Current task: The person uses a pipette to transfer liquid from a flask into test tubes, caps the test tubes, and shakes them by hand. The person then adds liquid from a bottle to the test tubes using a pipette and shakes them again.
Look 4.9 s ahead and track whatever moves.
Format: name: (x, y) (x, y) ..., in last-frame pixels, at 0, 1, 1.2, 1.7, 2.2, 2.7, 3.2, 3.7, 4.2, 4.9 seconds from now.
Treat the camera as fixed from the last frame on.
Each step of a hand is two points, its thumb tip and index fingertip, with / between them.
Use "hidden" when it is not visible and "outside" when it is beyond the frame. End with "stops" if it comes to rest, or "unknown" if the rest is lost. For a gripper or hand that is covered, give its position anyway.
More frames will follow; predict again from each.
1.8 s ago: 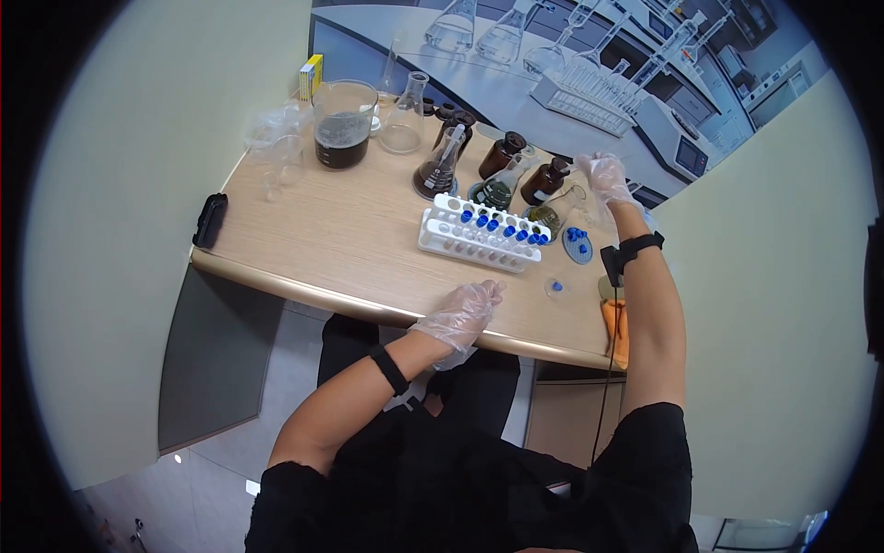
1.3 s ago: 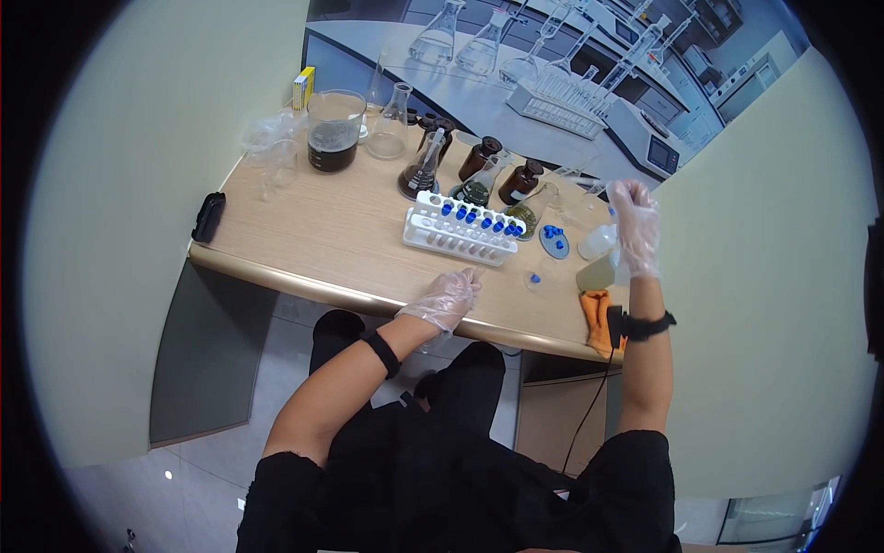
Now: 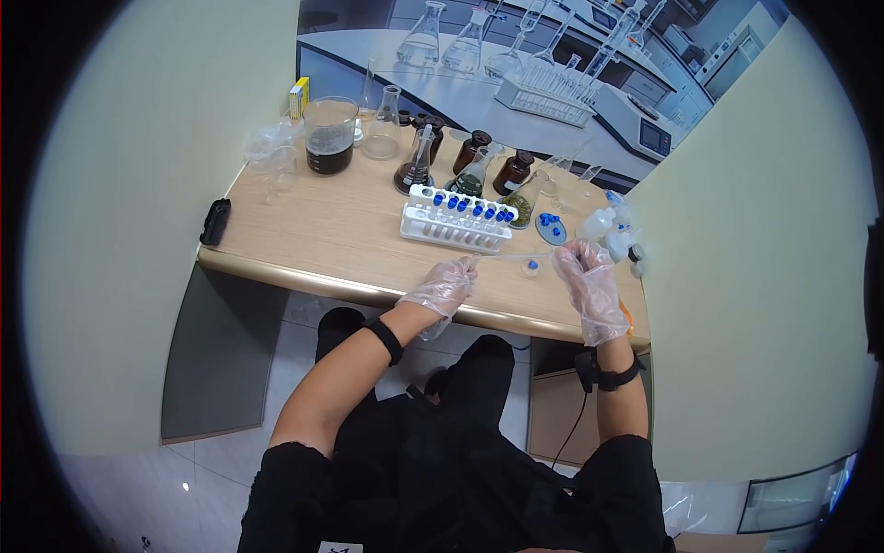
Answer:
clear plastic pipette: (522, 256) (520, 250) (559, 214) (510, 120) (489, 146) (492, 152) (490, 150) (500, 131) (504, 132) (560, 153)
right hand: (559, 251)/(561, 261) (559, 240)/(564, 258) (585, 208)/(585, 220) (536, 105)/(543, 115) (491, 122)/(500, 127) (499, 133)/(505, 132) (498, 136)/(498, 135) (514, 108)/(525, 125) (523, 109)/(528, 122) (581, 133)/(588, 145)

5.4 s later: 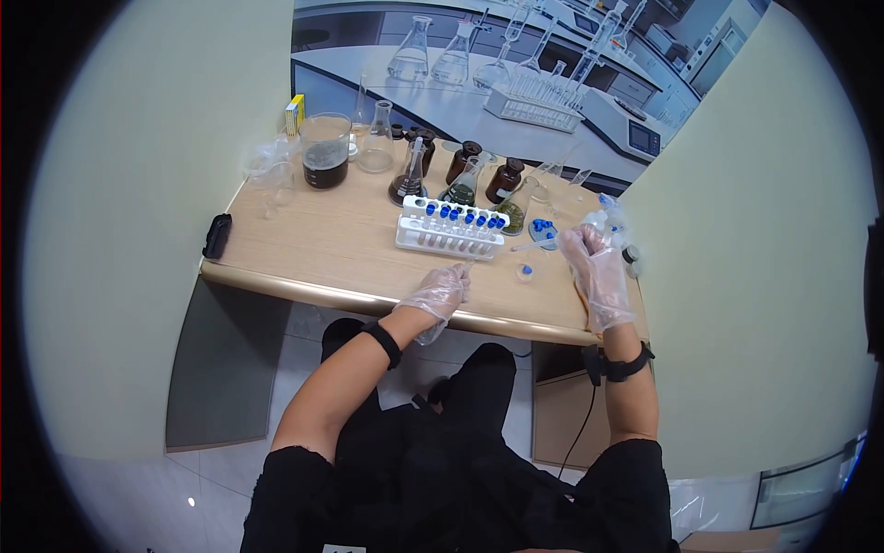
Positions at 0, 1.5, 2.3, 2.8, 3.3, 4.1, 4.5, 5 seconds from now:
clear plastic pipette: (536, 245) (510, 260) (506, 261) (509, 262) (509, 263) (508, 264) (516, 258) (539, 208)
right hand: (563, 234)/(564, 249) (542, 256)/(547, 271) (541, 255)/(558, 283) (543, 253)/(557, 285) (541, 260)/(555, 286) (542, 264)/(546, 278) (554, 253)/(556, 274) (568, 207)/(568, 227)

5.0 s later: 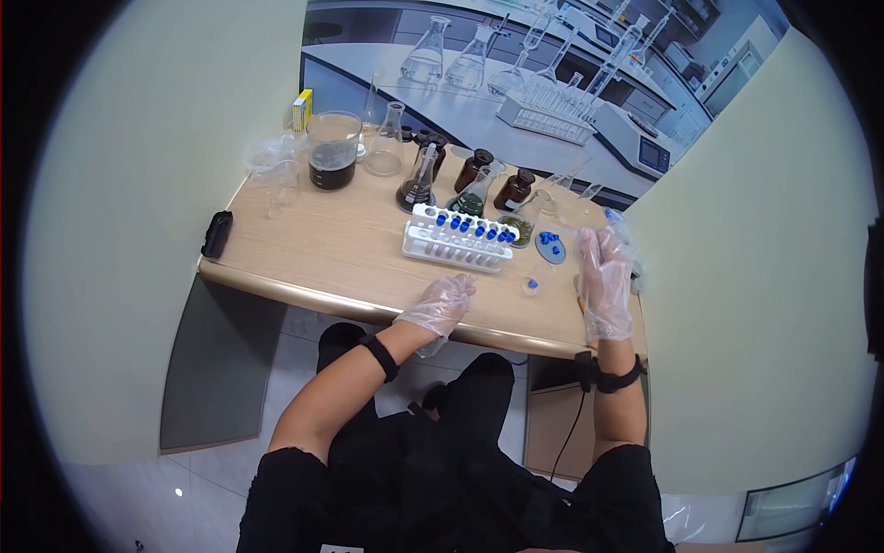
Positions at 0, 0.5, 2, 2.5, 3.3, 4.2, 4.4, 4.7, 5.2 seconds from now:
clear plastic pipette: (555, 229) (461, 119) (438, 144) (445, 131) (534, 232) (516, 273) stops
right hand: (586, 231)/(583, 250) (480, 103)/(493, 113) (441, 123)/(453, 127) (455, 111)/(468, 114) (565, 233)/(565, 237) (547, 277)/(549, 278) (548, 274)/(547, 276) (549, 274)/(549, 282) (550, 275)/(549, 283)

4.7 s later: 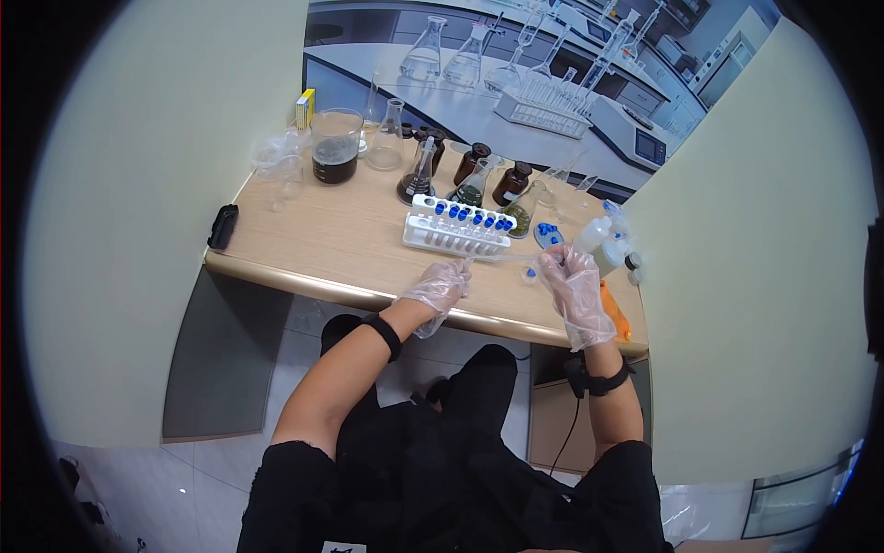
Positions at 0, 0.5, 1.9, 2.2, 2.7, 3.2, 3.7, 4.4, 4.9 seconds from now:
clear plastic pipette: (511, 256) (511, 259) (511, 259) (568, 227) (557, 186) hidden hidden hidden hidden
right hand: (543, 256)/(545, 264) (545, 256)/(545, 265) (546, 255)/(555, 283) (596, 228)/(596, 237) (578, 186)/(585, 187) (564, 228)/(564, 235) (542, 272)/(541, 272) stops

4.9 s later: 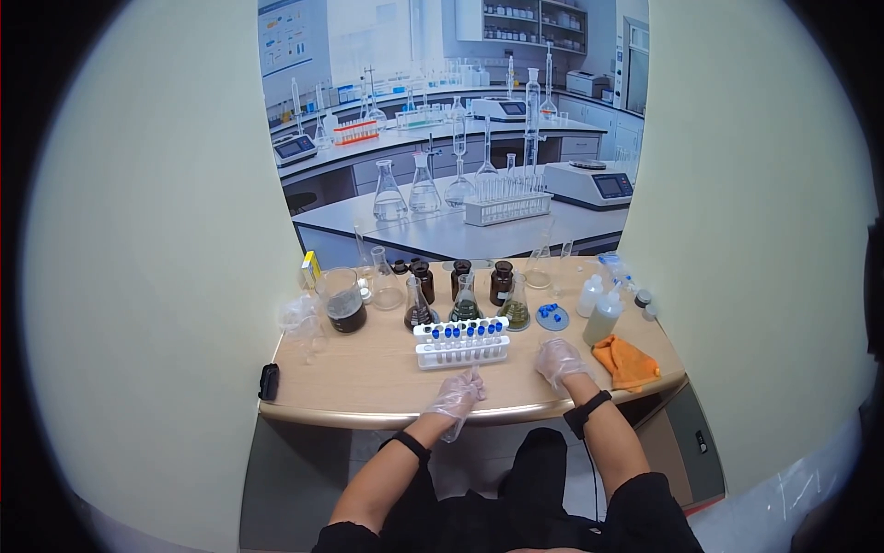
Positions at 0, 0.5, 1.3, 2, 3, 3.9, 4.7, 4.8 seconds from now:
right hand: (542, 352)/(546, 357) (540, 351)/(546, 355) (544, 351)/(544, 351) (541, 353)/(544, 355) (539, 345)/(540, 345) (537, 326)/(542, 328) (479, 360)/(478, 359) (481, 358)/(478, 358)

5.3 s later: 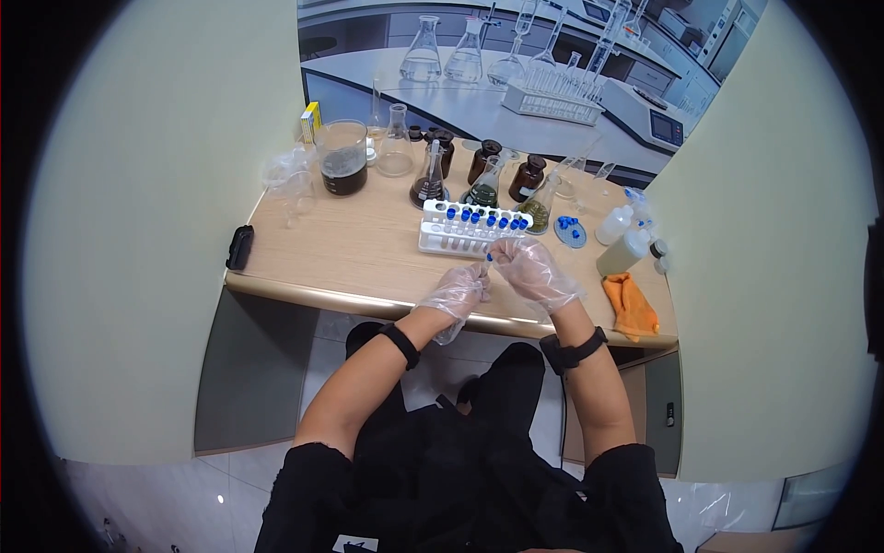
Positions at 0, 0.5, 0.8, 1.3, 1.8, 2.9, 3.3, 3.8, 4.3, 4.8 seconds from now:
clear test tube: (483, 268) (484, 269) (484, 269) (430, 235) (435, 211) (445, 228) stops
blue test tube cap: (489, 256) (490, 259) (494, 259) (441, 217) (436, 197) (443, 213) stops
left hand: (484, 277)/(489, 282) (488, 278)/(490, 282) (489, 280)/(490, 280) (454, 231)/(452, 213) (441, 203)/(446, 184) (441, 227)/(446, 212) (435, 230)/(445, 207) (447, 231)/(442, 193) (456, 240)/(446, 201) (455, 240)/(447, 203)
right hand: (494, 257)/(495, 257) (498, 259)/(500, 262) (502, 265)/(502, 264) (510, 272)/(508, 263) (528, 308)/(525, 305) (544, 340)/(541, 339) (525, 332)/(523, 332) (517, 258)/(535, 224) (508, 250)/(526, 211) (507, 250)/(527, 212)

